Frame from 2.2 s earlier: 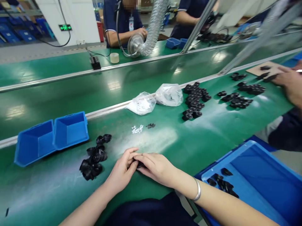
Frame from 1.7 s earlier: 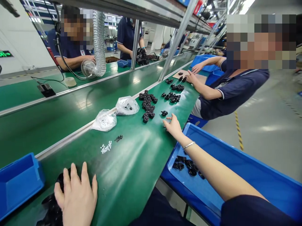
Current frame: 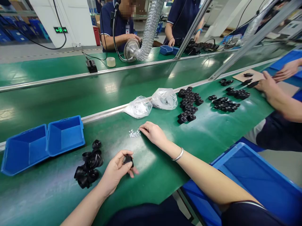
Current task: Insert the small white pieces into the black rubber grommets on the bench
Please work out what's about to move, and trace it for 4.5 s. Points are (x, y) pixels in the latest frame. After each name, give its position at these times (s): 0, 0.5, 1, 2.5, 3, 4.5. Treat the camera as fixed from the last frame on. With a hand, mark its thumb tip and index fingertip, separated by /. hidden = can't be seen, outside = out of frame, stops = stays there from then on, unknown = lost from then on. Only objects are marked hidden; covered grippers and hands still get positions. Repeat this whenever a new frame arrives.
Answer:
left hand: (133, 161)/(133, 155) (138, 167)/(128, 166) (136, 166)/(130, 165) (133, 170)/(136, 156) (136, 166)/(137, 157) (134, 166)/(135, 155)
right hand: (141, 129)/(140, 131) (141, 129)/(142, 132) (141, 145)/(141, 148) (136, 165)/(131, 163) (156, 128)/(155, 129) (139, 166)/(130, 160)

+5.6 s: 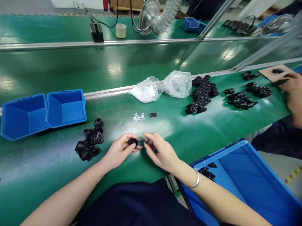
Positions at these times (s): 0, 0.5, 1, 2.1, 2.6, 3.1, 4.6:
black rubber grommet: (133, 143) (132, 149) (224, 111) hidden hidden hidden hidden
black rubber grommet: hidden hidden hidden (130, 135) (139, 145) (135, 139) (133, 139)
right hand: (148, 146)/(143, 135) (138, 157)/(135, 147) (220, 122)/(227, 116) (146, 119)/(145, 120) (146, 119)/(146, 121) (146, 119)/(146, 122) (150, 132)/(149, 135)

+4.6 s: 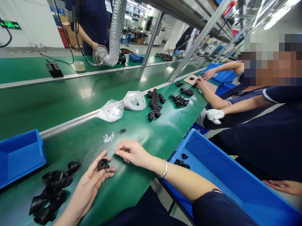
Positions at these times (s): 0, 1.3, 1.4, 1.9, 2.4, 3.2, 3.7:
left hand: (103, 165)/(105, 153) (108, 174)/(108, 155) (108, 172)/(108, 155) (109, 169)/(109, 160) (110, 169)/(110, 161) (109, 170)/(110, 159) (112, 173)/(111, 160)
right hand: (115, 152)/(117, 155) (107, 169)/(109, 172) (107, 167)/(108, 170) (127, 131)/(127, 132) (128, 135)/(127, 136) (110, 161)/(110, 163) (111, 169)/(106, 170)

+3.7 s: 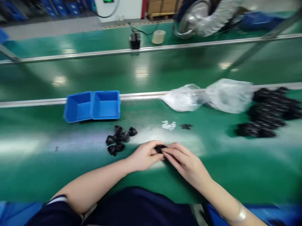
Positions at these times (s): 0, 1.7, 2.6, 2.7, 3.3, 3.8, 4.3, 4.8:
black rubber grommet: (159, 149) (160, 148) (164, 147) (164, 147) (294, 154) hidden hidden hidden
left hand: (167, 158)/(167, 146) (164, 153)/(170, 144) (162, 144)/(166, 140) (162, 145)/(165, 139) (145, 140)/(152, 128) (156, 146)/(158, 138) (167, 151)/(161, 156) (170, 159)/(167, 157)

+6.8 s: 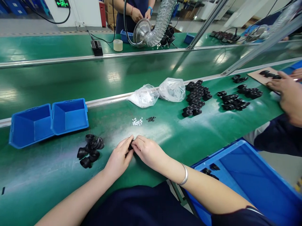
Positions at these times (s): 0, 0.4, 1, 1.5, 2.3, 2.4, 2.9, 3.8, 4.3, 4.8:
left hand: (131, 150)/(134, 136) (137, 149)/(135, 138) (137, 149)/(135, 138) (136, 151)/(136, 139) (134, 149)/(134, 138) (134, 149)/(134, 138) (134, 150)/(135, 139) (134, 151)/(135, 140) (135, 151)/(135, 139) (135, 146)/(138, 142)
right hand: (133, 145)/(132, 147) (159, 121)/(157, 122) (145, 133)/(145, 135) (135, 145)/(133, 146) (139, 151)/(130, 142) (139, 151)/(130, 143) (140, 152)/(131, 143) (141, 152)/(130, 143) (141, 151)/(130, 143) (146, 146)/(139, 138)

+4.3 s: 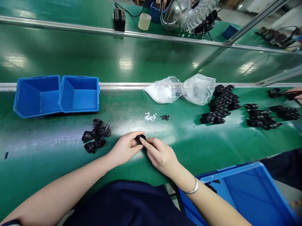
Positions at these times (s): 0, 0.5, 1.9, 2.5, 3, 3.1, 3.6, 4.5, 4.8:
black rubber grommet: hidden hidden hidden (151, 151) (146, 142) (146, 142) (142, 141) stops
left hand: (144, 147)/(145, 134) (147, 143)/(150, 139) (108, 131)/(111, 120) (155, 150)/(152, 144) (151, 145)/(149, 135) (152, 147)/(150, 137) (147, 148)/(148, 136) (142, 147)/(149, 135) (142, 148)/(148, 136)
right hand: (150, 148)/(141, 138) (159, 146)/(154, 136) (236, 132)/(239, 126) (160, 116)/(159, 119) (158, 116)/(157, 119) (159, 116)/(158, 119) (151, 143)/(147, 143) (150, 147)/(142, 142) (148, 147)/(141, 142)

